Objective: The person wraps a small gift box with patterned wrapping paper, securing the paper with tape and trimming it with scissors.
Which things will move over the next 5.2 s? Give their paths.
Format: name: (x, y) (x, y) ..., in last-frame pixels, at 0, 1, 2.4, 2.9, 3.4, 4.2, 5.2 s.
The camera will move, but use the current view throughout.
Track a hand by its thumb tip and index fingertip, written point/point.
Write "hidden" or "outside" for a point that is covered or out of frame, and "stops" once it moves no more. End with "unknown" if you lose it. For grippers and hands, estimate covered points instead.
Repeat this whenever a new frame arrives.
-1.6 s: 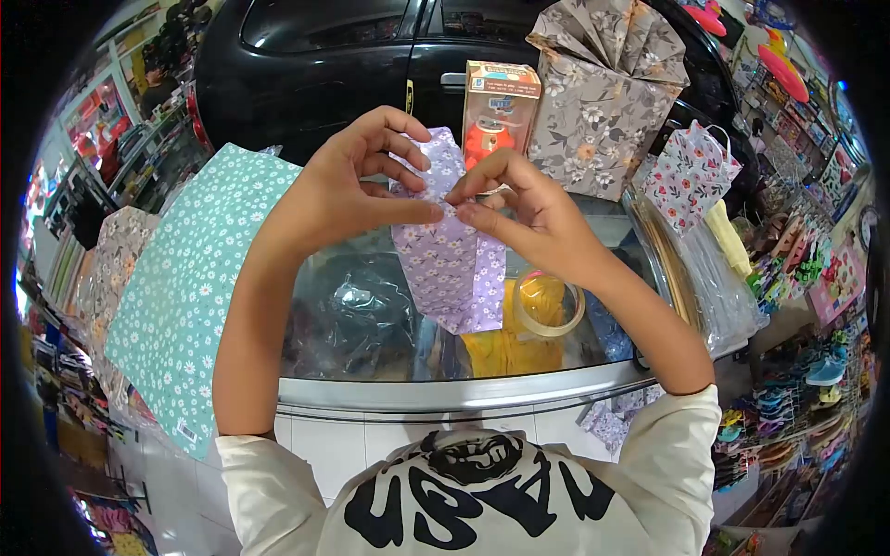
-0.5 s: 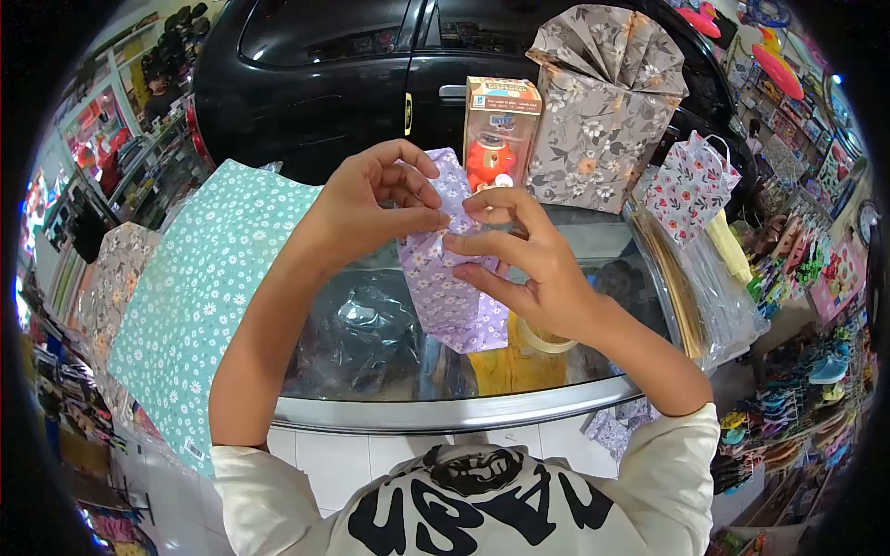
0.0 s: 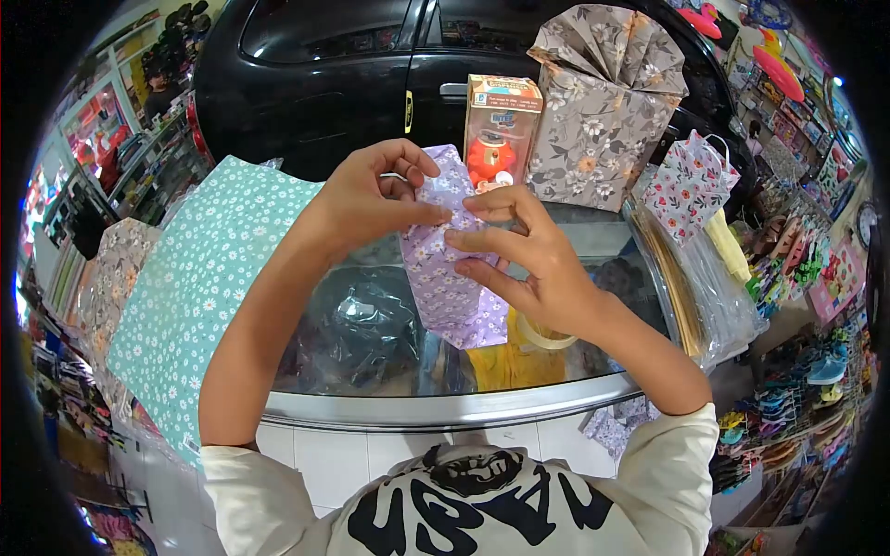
gift box wrapped in purple floral paper: (449, 259) (444, 257) (447, 262) (411, 255) (349, 264) (414, 271) (407, 280)
left hand: (440, 224)/(431, 179) (440, 190)/(392, 101) (370, 234)/(424, 218) (373, 177)/(398, 185) (291, 238)/(306, 215) (368, 338)/(350, 252) (311, 221)/(334, 216)
right hand: (464, 274)/(452, 247) (460, 272)/(450, 247) (460, 283)/(453, 207) (408, 327)/(460, 202) (361, 348)/(368, 249) (460, 299)/(525, 224) (464, 225)/(473, 182)

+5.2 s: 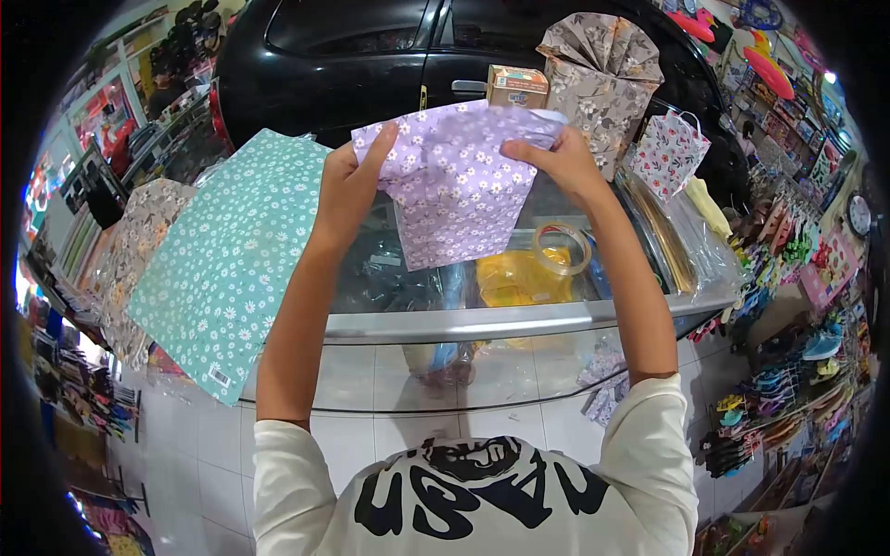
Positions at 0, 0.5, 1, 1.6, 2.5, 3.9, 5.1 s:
gift box wrapped in purple floral paper: (458, 192) (454, 187) (453, 187) (456, 201) (476, 209) (475, 223) (473, 198)
left hand: (397, 135)/(406, 141) (429, 161)/(416, 132) (431, 181)/(411, 154) (434, 197)/(435, 172) (481, 210)/(472, 185) (490, 164)/(477, 122) (473, 200)/(477, 157)
right hand: (500, 154)/(503, 130) (502, 145)/(513, 87) (430, 129)/(437, 101) (464, 205)/(460, 153) (491, 216)/(498, 185) (481, 210)/(496, 199) (498, 208)/(511, 184)

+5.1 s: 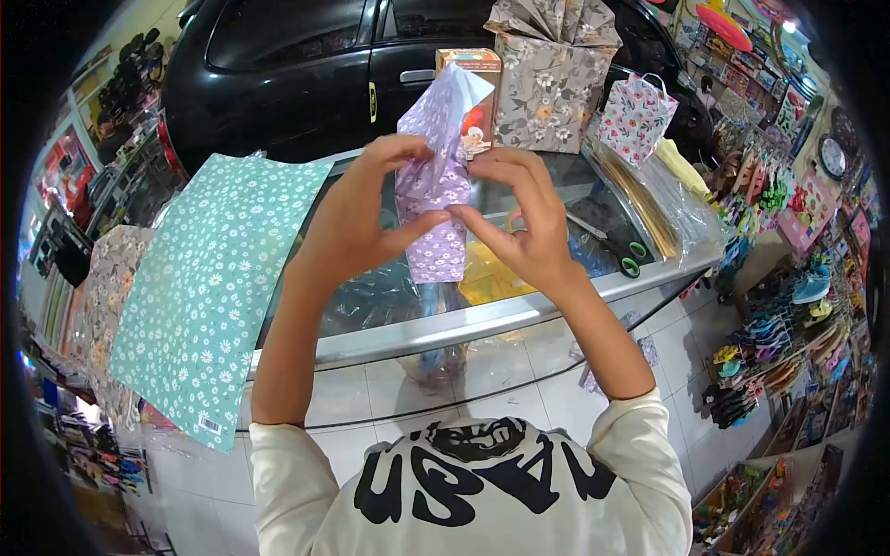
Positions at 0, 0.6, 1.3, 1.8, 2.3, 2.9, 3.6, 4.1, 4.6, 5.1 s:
gift box wrapped in purple floral paper: (434, 197) (434, 199) (435, 196) (445, 190) (437, 196) (403, 193) (398, 164) (403, 164) (411, 195) (405, 197)
left hand: (435, 199)/(431, 151) (419, 213)/(429, 184) (427, 225)/(422, 191) (427, 236)/(432, 194) (428, 217)/(427, 169) (364, 194)/(371, 160) (367, 140)/(331, 126) (364, 128)/(333, 119) (411, 198)/(402, 169) (392, 201)/(386, 181)
right hand: (464, 204)/(474, 175) (453, 213)/(454, 198) (453, 228)/(441, 205) (468, 237)/(455, 212) (471, 210)/(472, 174) (435, 234)/(428, 189) (456, 132)/(475, 105) (442, 127)/(446, 112) (440, 177)/(429, 155) (437, 191)/(423, 173)

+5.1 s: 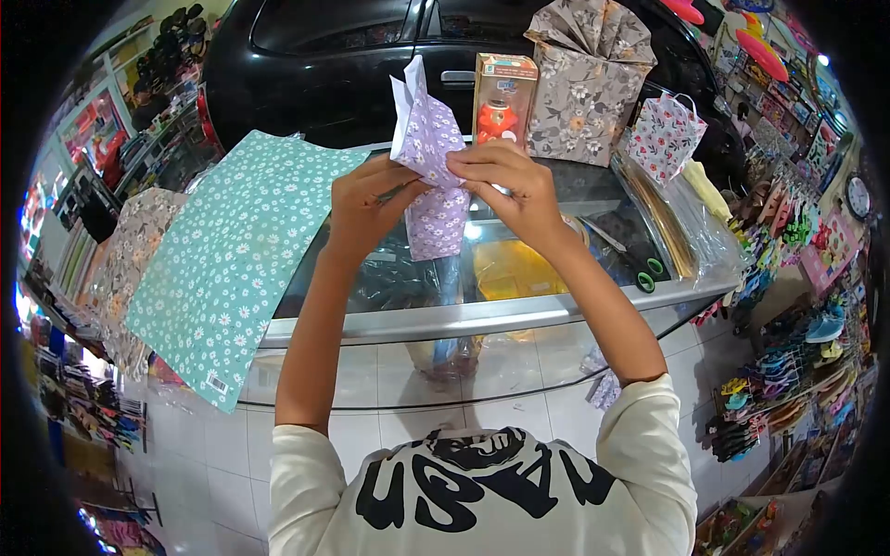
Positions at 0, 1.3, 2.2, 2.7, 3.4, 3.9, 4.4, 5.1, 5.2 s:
left hand: (423, 190)/(419, 171) (429, 186)/(412, 168) (420, 184)/(411, 171) (410, 188)/(408, 176) (430, 198)/(432, 175) (423, 206)/(427, 180) (421, 211)/(429, 192) (413, 194)/(413, 165) (392, 193)/(395, 173)
right hand: (466, 185)/(454, 167) (446, 158)/(453, 137) (460, 186)/(469, 158) (458, 183)/(464, 172) (469, 197)/(460, 176) (468, 206)/(458, 179) (474, 209)/(459, 192) (455, 197)/(450, 166) (446, 203)/(439, 173)

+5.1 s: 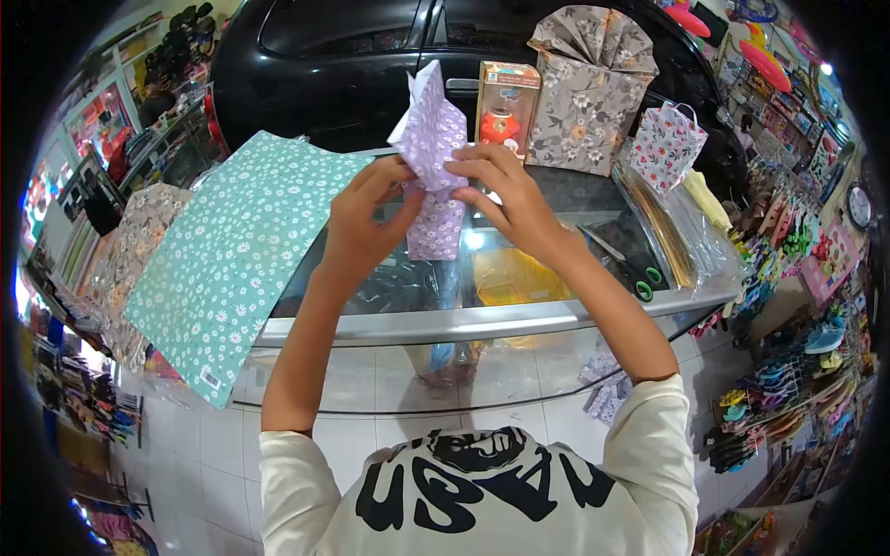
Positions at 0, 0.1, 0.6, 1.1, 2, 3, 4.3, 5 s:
left hand: (414, 197)/(415, 168) (394, 195)/(397, 175) (375, 181)/(383, 158) (380, 160)/(386, 138) (372, 207)/(400, 161) (390, 142)/(399, 125) (379, 168)/(416, 156) (443, 193)/(449, 158)
right hand: (455, 201)/(451, 169) (446, 206)/(440, 176) (443, 220)/(425, 176) (495, 128)/(505, 107) (511, 204)/(489, 157) (506, 145)/(492, 131) (500, 177)/(483, 148) (463, 158)/(470, 133)

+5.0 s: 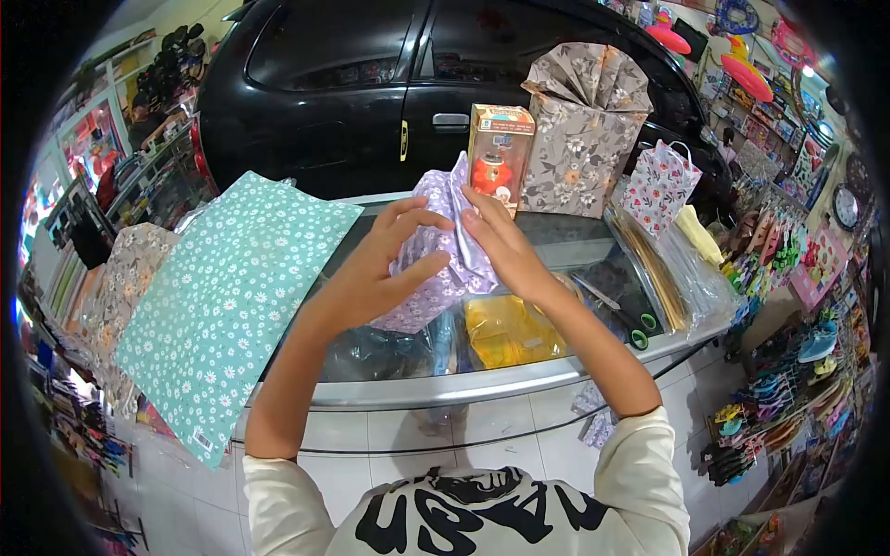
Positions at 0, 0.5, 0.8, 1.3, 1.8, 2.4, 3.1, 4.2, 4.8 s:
left hand: (442, 266)/(446, 226) (413, 227)/(419, 184) (416, 223)/(436, 189) (418, 220)/(441, 199) (420, 219)/(439, 198) (417, 219)/(434, 197) (417, 219)/(434, 197) (437, 209)/(430, 182) (389, 167)/(398, 170)
right hand: (460, 224)/(466, 190) (457, 231)/(433, 195) (453, 216)/(453, 185) (482, 301)/(465, 248) (492, 287)/(478, 257) (514, 282)/(511, 260) (513, 289)/(510, 272) (481, 297)/(482, 283) (478, 303)/(477, 294)

